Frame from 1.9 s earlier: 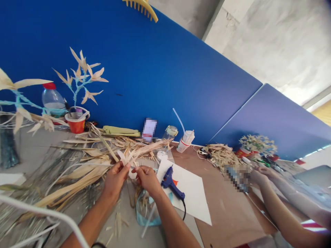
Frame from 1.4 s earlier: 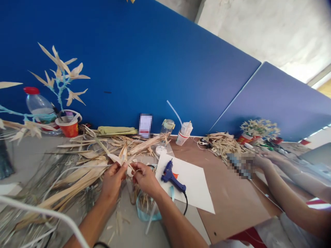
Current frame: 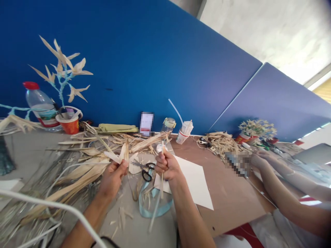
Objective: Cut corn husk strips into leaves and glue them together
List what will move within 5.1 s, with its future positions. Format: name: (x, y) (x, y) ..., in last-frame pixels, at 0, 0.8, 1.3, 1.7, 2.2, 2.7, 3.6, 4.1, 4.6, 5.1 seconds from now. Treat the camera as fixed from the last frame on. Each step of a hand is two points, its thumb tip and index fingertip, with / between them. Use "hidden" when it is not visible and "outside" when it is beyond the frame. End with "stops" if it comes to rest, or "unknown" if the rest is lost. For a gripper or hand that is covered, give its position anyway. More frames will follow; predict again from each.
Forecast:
corn husk leaf cluster: (119, 156) (129, 160) (127, 161) (120, 156) (130, 160) (128, 162) (126, 159) (127, 158) (133, 159) (133, 160)
thin wooden stick: (162, 157) (139, 163) (140, 165) (164, 158) (152, 162) (139, 165) (154, 156) hidden hidden hidden
left hand: (132, 163)/(129, 167) (137, 164)/(135, 165) (136, 167)/(134, 169) (130, 162)/(126, 168) (138, 165)/(135, 168) (138, 168)/(136, 172) (135, 162)/(131, 165) (135, 162)/(131, 167) (135, 163)/(137, 164) (134, 164)/(132, 169)
right hand: (156, 149)/(159, 161) (136, 159)/(138, 177) (140, 159)/(145, 175) (159, 148)/(160, 163) (137, 157)/(136, 175) (138, 161)/(145, 177) (151, 153)/(146, 152) (143, 166)/(143, 152) (140, 161)/(142, 164) (142, 160)/(143, 162)

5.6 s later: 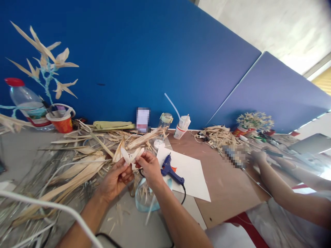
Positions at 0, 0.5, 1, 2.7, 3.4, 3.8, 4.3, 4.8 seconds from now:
corn husk leaf cluster: (131, 157) (130, 157) (130, 157) (119, 152) stops
blue hot glue gun: (170, 170) (170, 170) (170, 170) (167, 168) (182, 158) (147, 162) (137, 168) (139, 167)
left hand: (131, 164)/(125, 168) (130, 163)/(127, 166) (132, 164)/(128, 166) (121, 159)/(116, 164) (120, 158)/(115, 164) (118, 157)/(113, 163) (120, 156)/(116, 161) (120, 157)/(116, 161)
right hand: (135, 157)/(138, 159) (134, 158)/(136, 161) (134, 159)/(136, 161) (171, 176)/(170, 168) (181, 163)/(177, 158) (146, 173)/(143, 170) (137, 178)/(134, 176) (137, 178)/(135, 176)

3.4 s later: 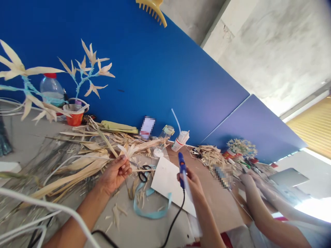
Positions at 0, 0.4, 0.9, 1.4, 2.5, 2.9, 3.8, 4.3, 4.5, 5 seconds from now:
blue hot glue gun: (183, 167) (154, 165) (145, 169) (146, 169) (140, 176) (141, 174) (143, 172) (143, 173) (142, 172) (153, 169)
right hand: (181, 171)/(177, 167) (152, 175)/(147, 173) (144, 178)/(139, 177) (143, 178)/(139, 177) (135, 192)/(138, 180) (138, 191)/(140, 184) (143, 187)/(140, 182) (143, 186)/(140, 182) (141, 186)/(140, 182) (152, 178)/(154, 176)

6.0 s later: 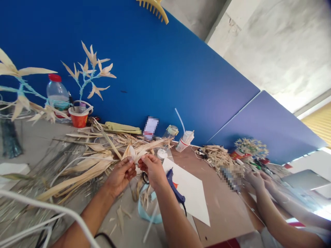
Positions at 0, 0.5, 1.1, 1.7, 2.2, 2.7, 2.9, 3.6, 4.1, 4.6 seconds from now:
left hand: (136, 161)/(131, 164) (138, 160)/(135, 162) (139, 161)/(136, 162) (141, 164)/(136, 165) (139, 163)/(137, 161) (139, 163)/(137, 159) (140, 165)/(139, 161) (140, 163)/(139, 162) (140, 164)/(136, 164) (137, 162)/(136, 161)
right hand: (141, 155)/(141, 160) (144, 159)/(144, 163) (145, 158)/(145, 162) (146, 160)/(144, 162) (146, 161)/(145, 163) (147, 157)/(139, 169) (141, 164)/(139, 170) (143, 165)/(142, 161) (144, 166)/(138, 165) (154, 165)/(153, 156)

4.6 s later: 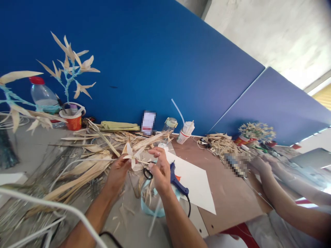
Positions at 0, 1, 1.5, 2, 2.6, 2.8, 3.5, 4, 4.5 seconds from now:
corn husk leaf cluster: (132, 156) (130, 155) (131, 152) (129, 153) (116, 147) (117, 148) (120, 150) stops
wide corn husk piece: (137, 166) (137, 166) (137, 166) (137, 166) (137, 166) (135, 163) (143, 149) (135, 155) (140, 154)
left hand: (135, 159)/(134, 159) (133, 160)/(131, 163) (135, 159)/(136, 158) (133, 157)/(136, 158) (125, 153)/(125, 153) (125, 154)/(122, 158) (131, 156)/(130, 157) (136, 159)/(130, 160) (134, 157)/(130, 158)
right hand: (151, 162)/(149, 152) (138, 164)/(137, 158) (137, 164)/(136, 158) (138, 164)/(136, 158) (142, 163)/(138, 163) (132, 170)/(135, 167) (150, 154)/(151, 157) (141, 160)/(141, 160) (143, 158)/(142, 160)

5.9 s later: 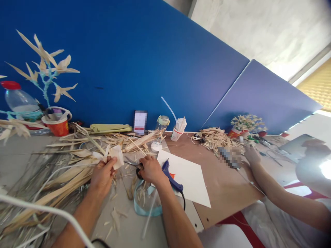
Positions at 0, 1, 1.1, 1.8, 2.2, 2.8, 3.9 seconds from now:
corn husk leaf cluster: (102, 156) (101, 156) (100, 156) (97, 156) (102, 158) (109, 159) (94, 157)
black-handled scissors: (136, 165) (144, 154) (139, 157) (126, 167) (137, 156) (139, 156) (121, 175)
wide corn husk piece: (116, 156) (114, 156) (114, 156) (112, 156) (119, 157) (129, 160) (111, 153)
right hand: (140, 171)/(140, 162) (147, 158)/(136, 153) (141, 161)/(134, 156) (123, 176)/(123, 169) (132, 160)/(133, 154) (134, 158)/(135, 153) (122, 182)/(119, 180)

